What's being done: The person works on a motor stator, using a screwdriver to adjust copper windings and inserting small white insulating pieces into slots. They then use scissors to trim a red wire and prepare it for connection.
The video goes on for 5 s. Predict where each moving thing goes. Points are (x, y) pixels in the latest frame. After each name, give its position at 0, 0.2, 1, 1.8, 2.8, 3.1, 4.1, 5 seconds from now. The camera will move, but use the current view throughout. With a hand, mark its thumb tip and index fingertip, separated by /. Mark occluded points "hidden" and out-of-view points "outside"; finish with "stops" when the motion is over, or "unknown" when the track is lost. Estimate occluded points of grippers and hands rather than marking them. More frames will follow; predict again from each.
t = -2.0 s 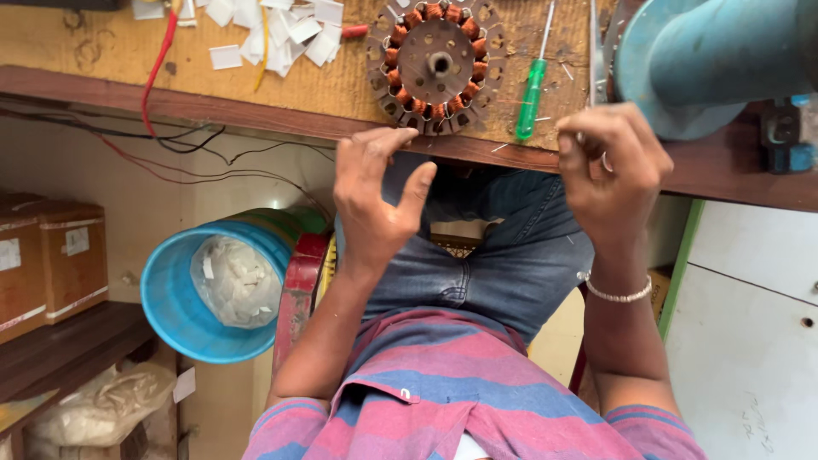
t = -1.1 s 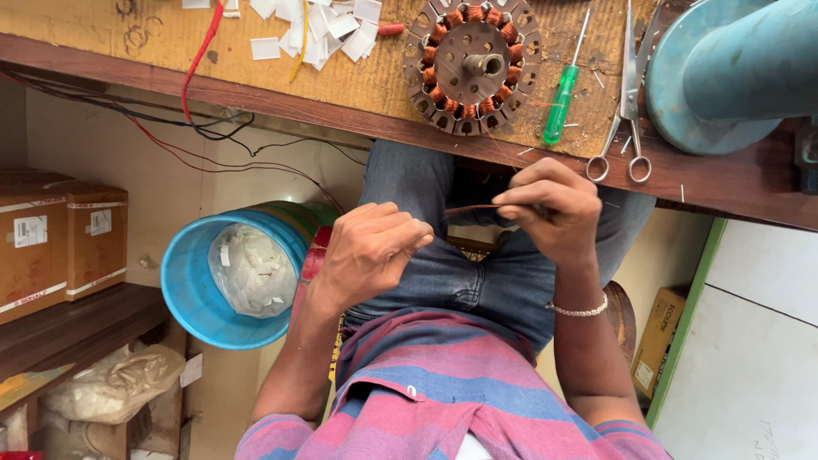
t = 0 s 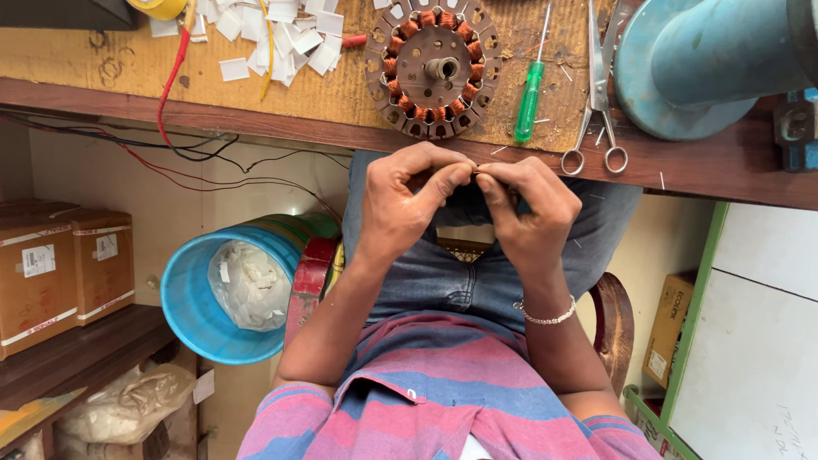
thin copper wire: (476, 170) (470, 183) (469, 202) (469, 201) (477, 183) hidden hidden hidden
left hand: (466, 171)/(467, 154) (458, 164)/(463, 169) (455, 180)/(462, 188) (451, 185)/(446, 180) (456, 167)/(464, 172) (443, 140)/(434, 132) (468, 128)/(456, 83) (458, 136)/(486, 101)
right hand: (480, 173)/(487, 166) (472, 185)/(486, 176) (472, 196)/(487, 185) (475, 212)/(490, 201) (468, 192)/(493, 188) (501, 190)/(526, 181) (525, 132)/(519, 152) (509, 134)/(501, 156)

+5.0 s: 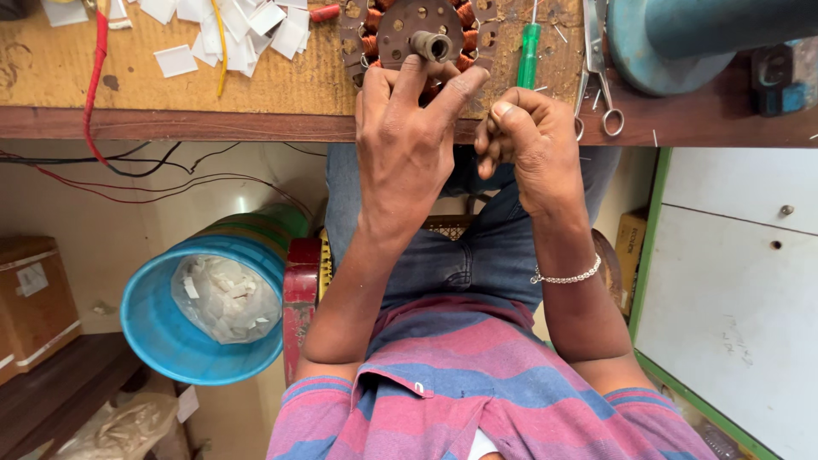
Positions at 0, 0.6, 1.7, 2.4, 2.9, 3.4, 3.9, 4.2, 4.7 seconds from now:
green-handled screwdriver: (529, 51) (529, 51) (529, 51) (529, 51) (529, 51) (529, 51) (539, 39) (579, 10) outside
left hand: (447, 112)/(478, 69) (458, 96)/(469, 80) (474, 82)/(473, 62) (466, 94)/(461, 66) (476, 92)/(474, 67) (475, 86)/(475, 59) (479, 87)/(473, 71) (477, 78)/(469, 64) (477, 76)/(470, 65)
right hand: (500, 103)/(493, 128) (501, 98)/(486, 122) (481, 91)/(494, 67) (496, 79)/(496, 88) (495, 78)/(489, 85) (489, 73)/(484, 77) (513, 53)/(501, 76) (598, 11)/(611, 10) (550, 99)/(567, 65)

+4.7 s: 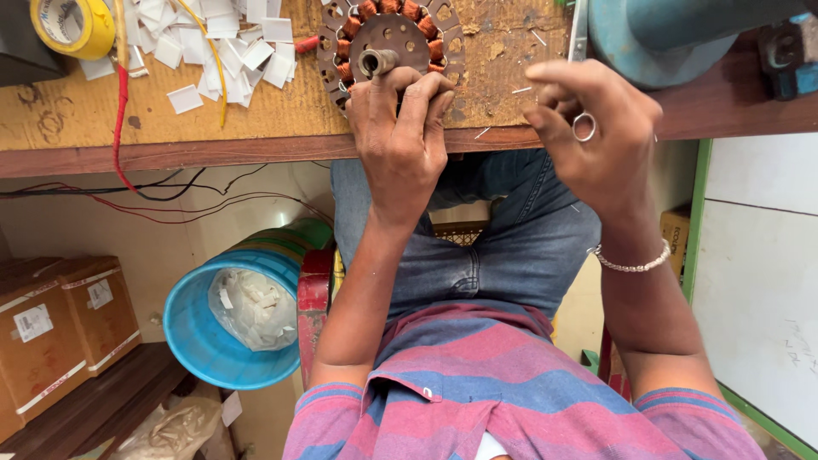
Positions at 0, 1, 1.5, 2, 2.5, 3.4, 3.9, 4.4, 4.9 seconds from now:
left hand: (452, 91)/(443, 82) (445, 103)/(441, 81) (445, 105)/(446, 84) (446, 99)/(445, 83) (449, 100)/(445, 86) (441, 103)/(439, 88) stops
right hand: (523, 108)/(536, 74) (478, 185)/(455, 123) (474, 163)/(467, 70) (479, 126)/(481, 69) (486, 121)/(501, 78) (466, 174)/(475, 141) (465, 200)/(445, 147) (463, 182)/(445, 121) (484, 136)/(467, 94)

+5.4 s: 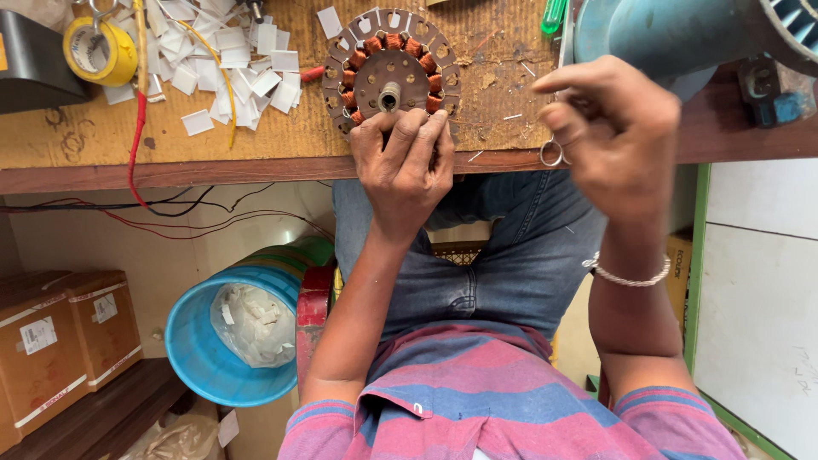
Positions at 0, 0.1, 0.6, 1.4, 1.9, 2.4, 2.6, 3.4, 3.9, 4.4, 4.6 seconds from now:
copper-wound motor stator: (391, 80) (393, 79) (392, 76) (393, 76) (392, 79) (387, 84) (385, 91) (391, 100) (396, 91) (367, 80) (372, 80)
steel scissors: (564, 70) (564, 70) (564, 70) (564, 70) (564, 70) (564, 70) (564, 70) (608, 194) (515, 303) (500, 288) (498, 290)
left hand: (441, 124)/(440, 113) (443, 123)/(441, 112) (444, 124)/(442, 113) (443, 125)/(442, 114) (462, 134)/(463, 114) (449, 135)/(450, 126) (450, 143)/(448, 137) (422, 100)/(406, 83) (388, 84)/(381, 55) (389, 137)/(330, 146) (396, 147)/(347, 138)
right hand: (533, 105)/(544, 80) (488, 128)/(497, 98) (485, 113)/(492, 115) (475, 118)/(484, 108) (477, 128)/(487, 120) (515, 132)/(525, 130) (566, 128)/(579, 126) (683, 217)/(699, 203) (553, 237)/(536, 240) (503, 258)/(488, 258) (501, 260)/(486, 259)

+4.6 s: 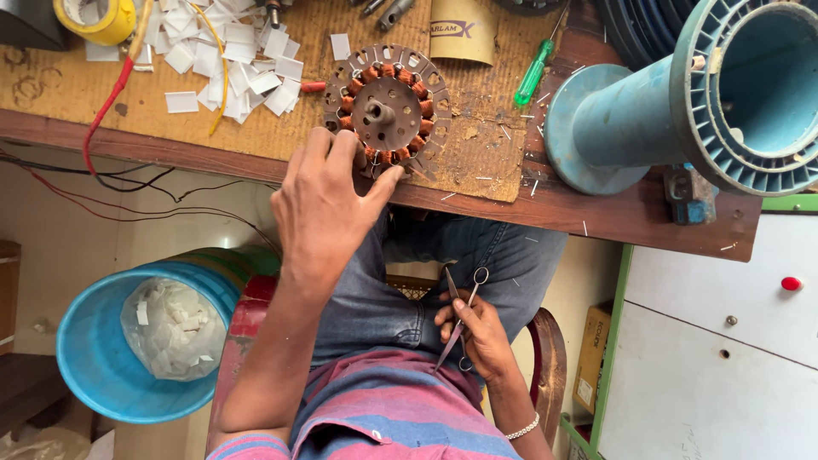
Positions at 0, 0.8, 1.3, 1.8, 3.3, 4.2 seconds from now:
steel scissors: (460, 322) (460, 326) (449, 319) (392, 243) (359, 229) (448, 223)
left hand: (396, 174)/(354, 155) (355, 181)/(346, 176) (342, 214)/(357, 210) (345, 222)/(354, 232) (344, 216)/(349, 229) (375, 242)/(384, 234)
right hand: (458, 301)/(443, 300) (457, 307)/(446, 304) (449, 300)/(438, 284) (399, 245)/(393, 233) (381, 230)/(361, 217) (422, 211)/(424, 209)

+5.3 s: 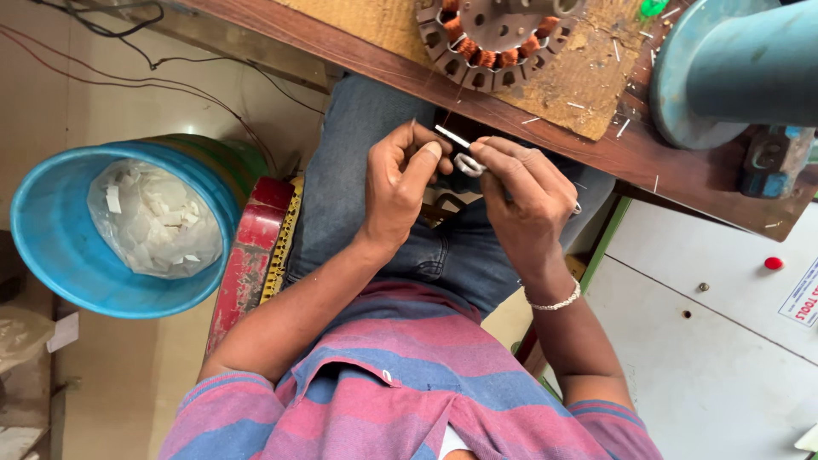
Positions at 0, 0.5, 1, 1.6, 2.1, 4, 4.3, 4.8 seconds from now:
steel scissors: (476, 153) (463, 149) (465, 146) (455, 158) (593, 79) hidden (514, 93) (514, 93)
long red wire: hidden hidden hidden hidden hidden outside (14, 396) (18, 234)
left hand: (433, 148)/(446, 155) (429, 153)/(443, 161) (430, 143)/(442, 150) (431, 147)/(446, 156) (212, 152)/(219, 153) outside outside (52, 295)/(92, 262)
right hand: (483, 162)/(478, 148) (481, 154)/(475, 141) (481, 146)/(478, 132) (493, 155)/(488, 148) (581, 97)/(603, 107) (176, 187)/(160, 114) (149, 193)/(156, 175) (231, 331)/(188, 337)

